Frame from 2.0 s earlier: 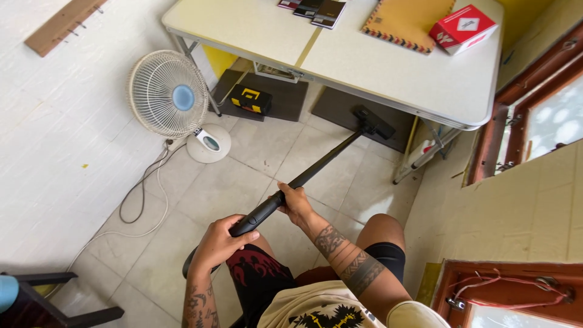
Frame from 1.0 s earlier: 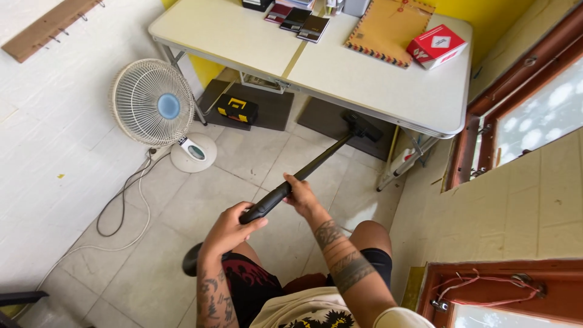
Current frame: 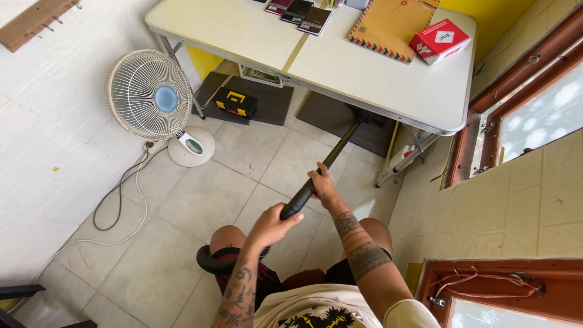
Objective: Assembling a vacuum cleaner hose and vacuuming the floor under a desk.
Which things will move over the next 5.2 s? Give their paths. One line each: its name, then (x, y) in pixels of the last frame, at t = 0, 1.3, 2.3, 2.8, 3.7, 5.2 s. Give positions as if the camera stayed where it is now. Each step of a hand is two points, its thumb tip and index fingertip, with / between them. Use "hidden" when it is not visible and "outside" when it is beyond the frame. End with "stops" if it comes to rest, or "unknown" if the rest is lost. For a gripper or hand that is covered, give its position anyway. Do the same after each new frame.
black vacuum wand with hose and floor nozzle: (318, 176) (291, 194) (299, 188) (302, 177) (298, 181) (320, 171)
left hand: (302, 217)/(290, 222) (259, 237)/(255, 248) (269, 221)/(267, 233) (278, 202)/(277, 215) (276, 203)/(263, 221) (302, 200)/(298, 213)
right hand: (310, 174)/(318, 165) (277, 195)/(290, 184) (289, 181)/(302, 170) (295, 169)/(306, 160) (293, 171)/(307, 163) (314, 165)/(324, 157)

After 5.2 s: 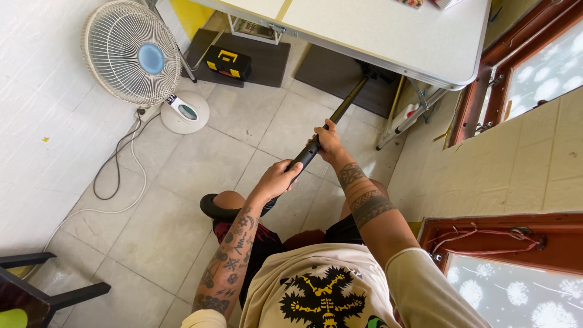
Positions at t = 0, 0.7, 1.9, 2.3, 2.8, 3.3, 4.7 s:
black vacuum wand with hose and floor nozzle: (322, 135) (304, 140) (311, 148) (293, 147) (297, 138) (321, 128) (282, 129)
left hand: (301, 165)/(297, 178) (284, 161)/(278, 177) (291, 175)/(288, 185) (266, 173)/(266, 175) (250, 196)/(237, 172) (286, 173)/(278, 164) (252, 159)/(239, 166)
right hand: (315, 130)/(326, 121) (301, 131)/(311, 124) (305, 143)/(314, 130) (289, 142)/(300, 131) (293, 129)/(304, 119) (321, 113)/(328, 116) (280, 118)/(289, 120)

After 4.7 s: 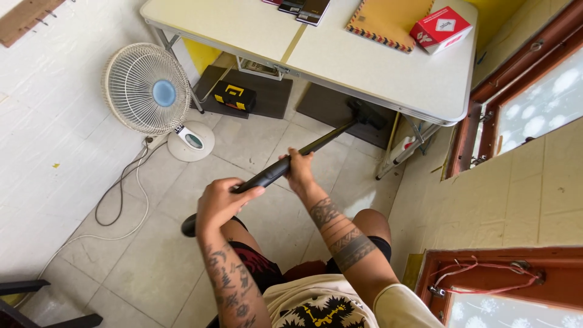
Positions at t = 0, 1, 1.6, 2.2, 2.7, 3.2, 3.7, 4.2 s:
black vacuum wand with hose and floor nozzle: (293, 159) (320, 150) (320, 141) (334, 142) (318, 147) (327, 166) (310, 164) (329, 176)
left hand: (265, 191)/(252, 197) (294, 192)/(284, 187) (249, 172)/(257, 167) (285, 198)/(275, 174) (265, 203)/(254, 185) (296, 205)/(286, 199) (258, 211)/(248, 197) (297, 223)/(293, 212)
right hand: (290, 147)/(299, 149) (325, 137)/(321, 142) (337, 121)/(327, 129) (345, 127)/(346, 120) (311, 158)/(316, 139) (319, 168)/(327, 152) (309, 171)/(313, 148) (326, 183)/(323, 165)

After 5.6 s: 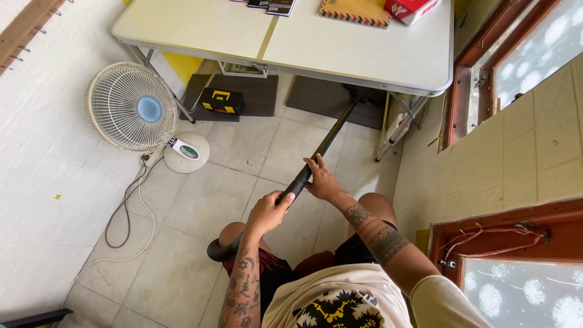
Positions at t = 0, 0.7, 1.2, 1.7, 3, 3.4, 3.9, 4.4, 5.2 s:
black vacuum wand with hose and floor nozzle: (308, 169) (285, 182) (312, 170) (283, 153) (270, 157) (273, 157) (319, 152) (289, 161) (308, 154)
left hand: (293, 195)/(288, 204) (257, 207)/(252, 211) (297, 207)/(281, 197) (238, 197)/(227, 206) (157, 204)/(163, 195) (160, 224)/(160, 215) (245, 195)/(249, 188) (207, 208)/(218, 206) (247, 196)/(256, 196)
right hand: (305, 185)/(305, 158) (288, 191)/(284, 176) (312, 178)/(308, 161) (284, 160)/(285, 147) (278, 161)/(279, 147) (277, 161)/(278, 149) (320, 152)/(319, 139) (294, 145)/(302, 143) (313, 141)/(312, 143)

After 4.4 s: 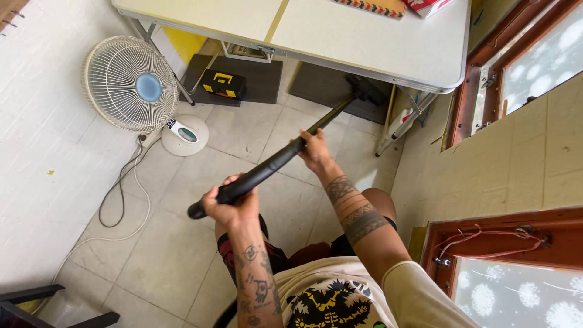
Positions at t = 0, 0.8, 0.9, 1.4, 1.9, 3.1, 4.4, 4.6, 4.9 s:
black vacuum wand with hose and floor nozzle: (297, 146) (317, 140) (318, 139) (287, 147) (322, 138) (313, 132) (324, 133) (332, 133) (319, 136)
left hand: (212, 186)/(222, 185) (252, 178)/(261, 179) (253, 175)/(261, 178) (208, 192)/(222, 186) (263, 171)/(269, 169) (258, 166)/(269, 160) (266, 162)/(273, 157) (277, 160)/(283, 158) (252, 160)/(262, 157)
right hand: (302, 130)/(310, 128) (322, 128)/(320, 129) (324, 128)/(321, 131) (293, 136)/(302, 136) (331, 124)/(336, 128) (326, 116)/(319, 122) (338, 119)/(327, 123) (346, 119)/(333, 123) (333, 123)/(319, 128)

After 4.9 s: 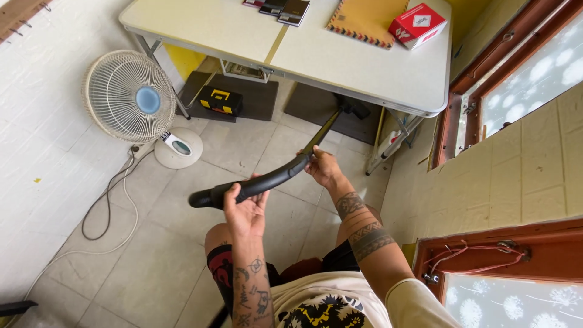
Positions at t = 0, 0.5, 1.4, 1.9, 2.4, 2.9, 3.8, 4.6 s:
black vacuum wand with hose and floor nozzle: (302, 159) (272, 165) (300, 164) (292, 157) (300, 154) (270, 173) (314, 161) (281, 167)
left hand: (235, 185)/(246, 181) (184, 197)/(194, 194) (228, 190)/(240, 186) (209, 188)/(224, 182) (238, 184)/(249, 184) (174, 213)/(192, 209) (266, 186)/(268, 182) (217, 200)/(221, 194)
right hand: (317, 146)/(303, 151) (284, 153)/(277, 161) (314, 151)/(302, 154) (302, 147)/(293, 154) (311, 141)/(310, 142) (280, 161)/(282, 160) (327, 143)/(316, 149) (295, 152)/(292, 161)

